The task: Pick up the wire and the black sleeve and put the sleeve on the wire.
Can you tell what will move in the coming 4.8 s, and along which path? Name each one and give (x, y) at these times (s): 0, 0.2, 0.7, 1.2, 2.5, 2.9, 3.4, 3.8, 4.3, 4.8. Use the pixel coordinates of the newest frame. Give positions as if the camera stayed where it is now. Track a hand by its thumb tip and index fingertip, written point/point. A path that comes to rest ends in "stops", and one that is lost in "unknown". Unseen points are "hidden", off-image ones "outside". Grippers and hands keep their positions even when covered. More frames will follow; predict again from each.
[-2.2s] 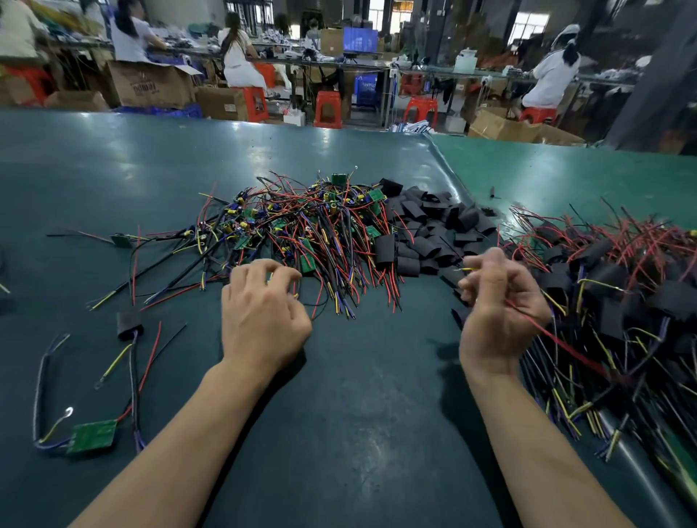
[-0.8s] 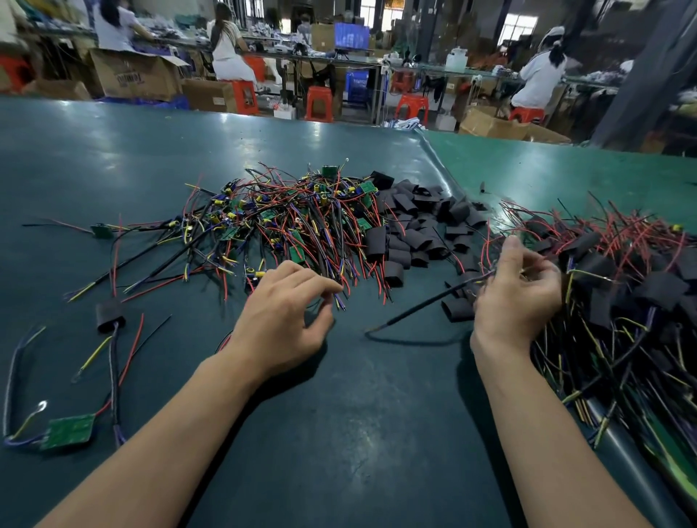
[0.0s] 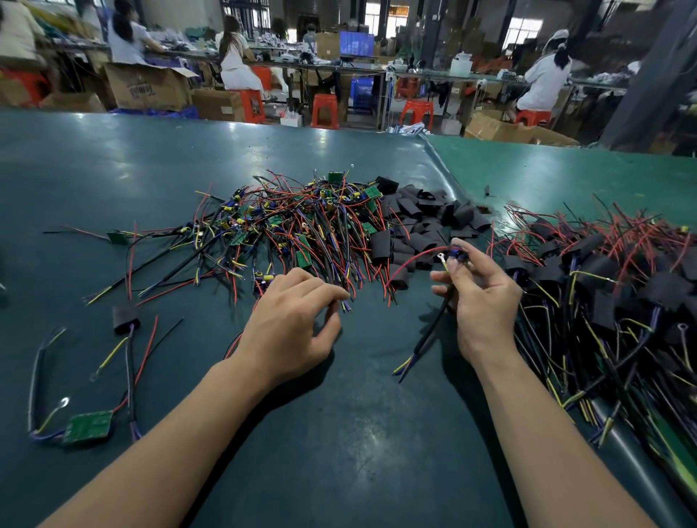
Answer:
wire harness with small circuit board: (456, 255) (465, 248) (458, 256) (472, 244) (446, 280) (439, 278) (443, 274) (445, 275) (437, 279) (426, 277)
black heat-shrink sleeve: (399, 278) (399, 278) hidden hidden (310, 290) (316, 293) (318, 298) (324, 303) (317, 294) (326, 292)
left hand: (335, 311)/(341, 300) (371, 295)/(370, 287) (408, 273)/(402, 275) (403, 275)/(405, 269) (317, 300)/(313, 261) (322, 302)/(319, 263) (325, 306)/(325, 266) (328, 313)/(333, 272) (324, 301)/(325, 267) (330, 301)/(331, 265)
right hand: (450, 260)/(454, 240) (454, 257)/(457, 247) (462, 257)/(451, 239) (471, 240)/(471, 228) (415, 274)/(416, 270) (412, 268)/(412, 262) (417, 264)/(417, 260) (418, 268)/(417, 264) (403, 271)/(402, 266) (394, 281)/(394, 263)

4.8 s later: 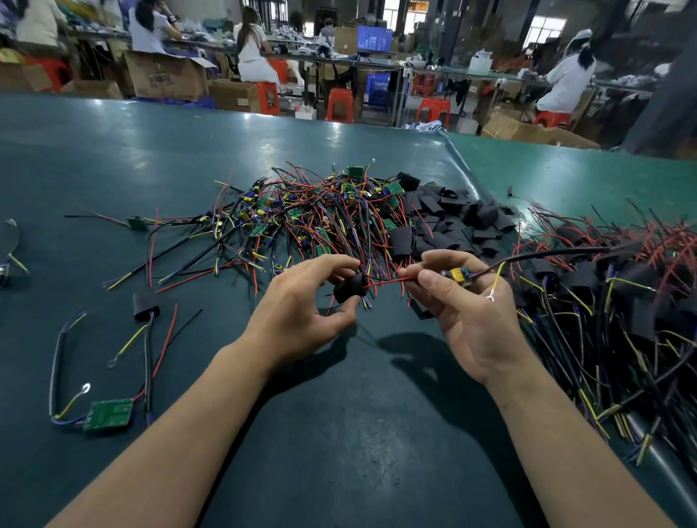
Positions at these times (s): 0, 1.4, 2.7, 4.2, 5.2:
wire harness with small circuit board: (458, 277) (426, 288) (396, 288) (383, 292) hidden
black heat-shrink sleeve: (351, 287) (365, 292) (372, 296) (373, 293) hidden
left hand: (353, 297)/(357, 260) (368, 303)/(370, 271) (377, 307)/(382, 273) (378, 303)/(389, 271) (341, 289)/(330, 275)
right hand: (425, 279)/(424, 260) (413, 269)/(415, 274) (407, 282)/(411, 281) (386, 294)/(391, 292) (491, 264)/(482, 267)

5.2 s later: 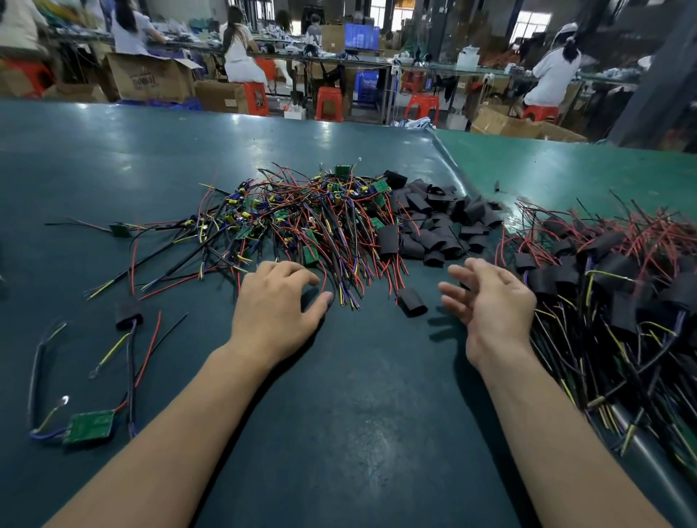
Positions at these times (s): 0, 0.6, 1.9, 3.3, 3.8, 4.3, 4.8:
wire harness with small circuit board: hidden (279, 279) (388, 268) (455, 249) (466, 244) (434, 253) (394, 273)
black heat-shrink sleeve: (411, 303) (411, 303) hidden (336, 316) (346, 290) (334, 280) (356, 281)
left hand: (327, 290)/(316, 276) (288, 274)/(280, 263) (366, 291)/(386, 282) (341, 318)/(358, 292) (345, 303)/(347, 256) (341, 292)/(343, 248) (358, 295)/(366, 255)
right hand: (476, 260)/(467, 264) (441, 266)/(434, 271) (395, 270)/(381, 272) (446, 252)/(449, 250) (462, 243)/(466, 239) (420, 259)/(430, 244) (407, 266)/(395, 259)

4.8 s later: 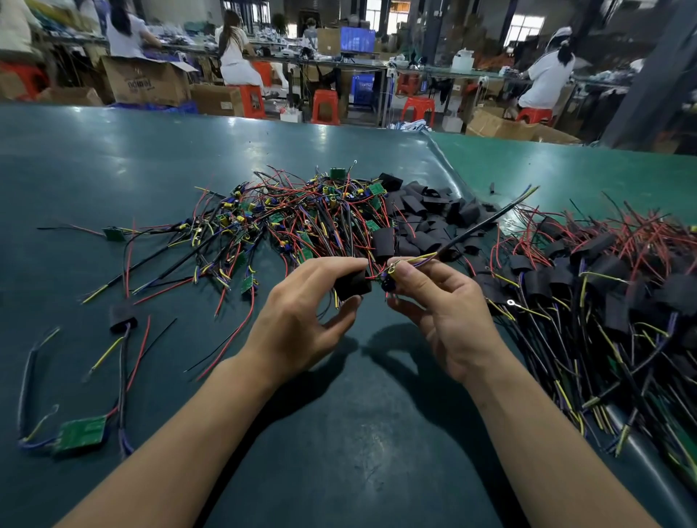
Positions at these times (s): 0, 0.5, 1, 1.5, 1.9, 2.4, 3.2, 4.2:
wire harness with small circuit board: (389, 277) (387, 279) (389, 280) (372, 275) (372, 273) (366, 279) (359, 285) (346, 289)
black heat-shrink sleeve: (352, 284) (364, 291) (368, 291) (354, 282) (353, 278) (347, 284) (348, 283) (337, 284)
left hand: (353, 298)/(361, 258) (369, 302)/(371, 265) (372, 300)/(376, 272) (360, 291)/(364, 262) (356, 288)/(347, 258) (347, 295)/(348, 264) (357, 286)/(344, 234) (329, 304)/(343, 225)
right hand: (402, 269)/(390, 262) (400, 265)/(400, 268) (402, 263)/(403, 268) (381, 273)/(383, 273) (388, 274)/(385, 269) (379, 277)/(377, 271) (369, 285)/(364, 280) (348, 309)/(344, 283)

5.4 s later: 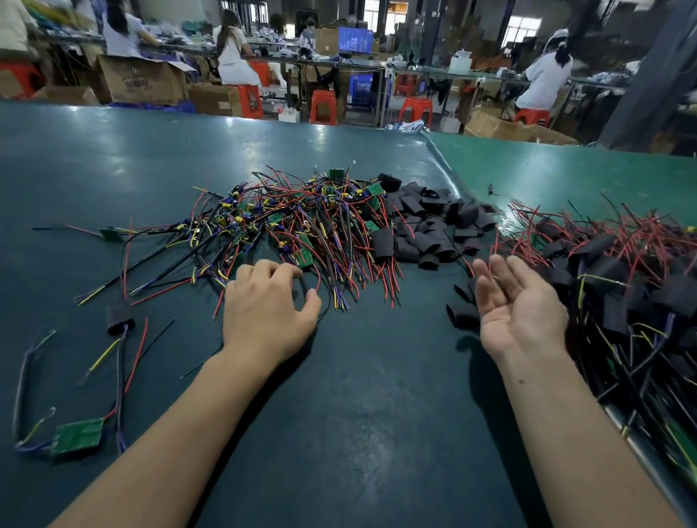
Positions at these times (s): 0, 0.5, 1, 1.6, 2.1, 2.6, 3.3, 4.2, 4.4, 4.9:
wire harness with small circuit board: hidden (289, 265) (353, 308) (390, 278) (525, 241) (518, 243) (530, 256) (467, 279) (454, 284) (465, 281)
black heat-shrink sleeve: (382, 244) (382, 244) (382, 244) (382, 244) (382, 244) (382, 244) (386, 246) (328, 349) (331, 353) (313, 317)
left hand: (310, 287)/(297, 273) (299, 266)/(295, 247) (355, 282)/(361, 263) (347, 275)/(344, 267) (329, 267)/(327, 270) (373, 302)/(368, 303) (396, 266)/(394, 260) (341, 358)/(338, 330) (341, 365)/(342, 334) (320, 328)/(311, 289)
right hand: (509, 261)/(502, 257) (448, 268)/(442, 259) (357, 304)/(348, 290) (406, 271)/(408, 268) (562, 241)/(564, 244) (561, 260)/(548, 246) (577, 267)/(562, 257) (474, 253)/(461, 258) (456, 265)/(454, 266) (456, 269)/(464, 263)

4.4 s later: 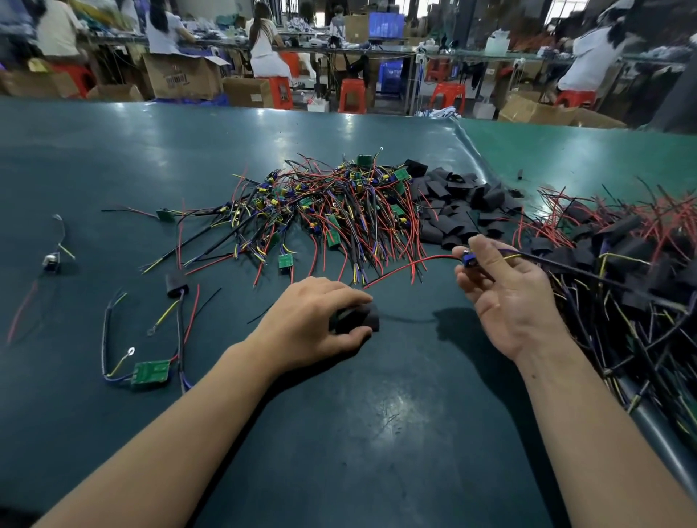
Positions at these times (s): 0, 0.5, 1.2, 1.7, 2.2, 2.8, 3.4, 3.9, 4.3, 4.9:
wire harness with small circuit board: (472, 258) (482, 256) (423, 275) (398, 278) (390, 277) (388, 278) (396, 283) (389, 282) (386, 281) (388, 289)
black heat-shrink sleeve: (356, 319) (341, 286) (357, 294) (370, 290) (364, 287) (365, 285) (369, 291) (364, 289) (362, 288) (368, 294)
left hand: (365, 331)/(366, 303) (347, 297)/(339, 262) (364, 309)/(363, 273) (380, 302)/(373, 268) (374, 299)/(369, 267) (374, 297)/(367, 267) (378, 302)/(372, 272) (372, 301)/(368, 270) (370, 298)/(364, 268) (377, 305)/(377, 274)
right hand: (474, 240)/(472, 242) (475, 246)/(482, 239) (432, 264)/(414, 258) (409, 267)/(410, 251) (402, 271)/(402, 266) (393, 279)/(396, 271) (399, 275)/(402, 277) (396, 285)/(393, 275) (405, 277)/(406, 266) (397, 278)/(393, 278)

